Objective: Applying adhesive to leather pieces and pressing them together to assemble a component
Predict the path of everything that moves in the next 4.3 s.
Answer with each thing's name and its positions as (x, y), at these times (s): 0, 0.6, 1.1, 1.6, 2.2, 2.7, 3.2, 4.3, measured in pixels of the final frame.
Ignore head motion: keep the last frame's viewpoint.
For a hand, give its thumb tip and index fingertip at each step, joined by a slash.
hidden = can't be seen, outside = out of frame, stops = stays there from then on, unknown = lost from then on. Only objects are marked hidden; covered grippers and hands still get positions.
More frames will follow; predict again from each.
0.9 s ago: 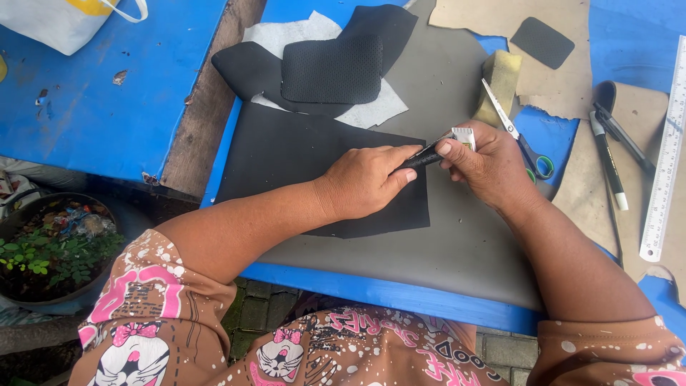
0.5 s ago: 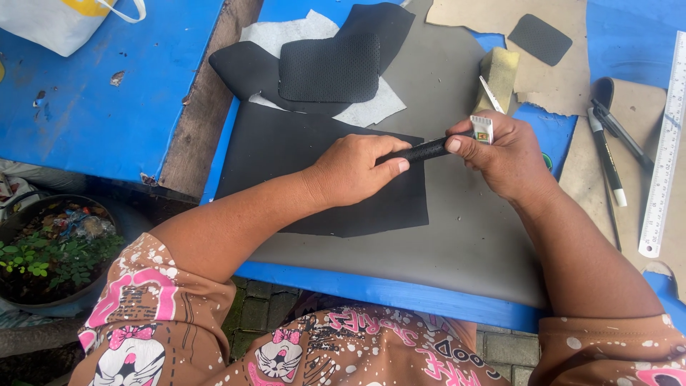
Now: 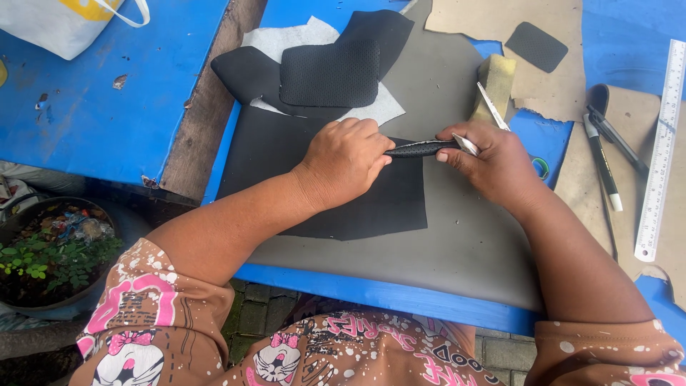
black leather piece with pale grey backing: (416, 149) (416, 165) (410, 165) (407, 165) (409, 153) (420, 141) (413, 157) (409, 136)
small white glue tube: (467, 146) (446, 153) (447, 154) (433, 179) (422, 193) (436, 188) (464, 187) (467, 159)
left hand: (384, 158)/(381, 149) (411, 204)/(401, 186) (393, 172)/(406, 133) (375, 146)/(398, 116) (388, 148)/(401, 140) (384, 180)/(385, 183) (396, 208)/(392, 205) (367, 161)/(391, 133)
right hand: (438, 155)/(442, 138) (439, 152)/(432, 143) (432, 151)/(430, 140) (420, 181)/(423, 162) (439, 195)/(435, 189) (446, 193)/(442, 183) (449, 211)/(453, 195) (496, 136)/(495, 136)

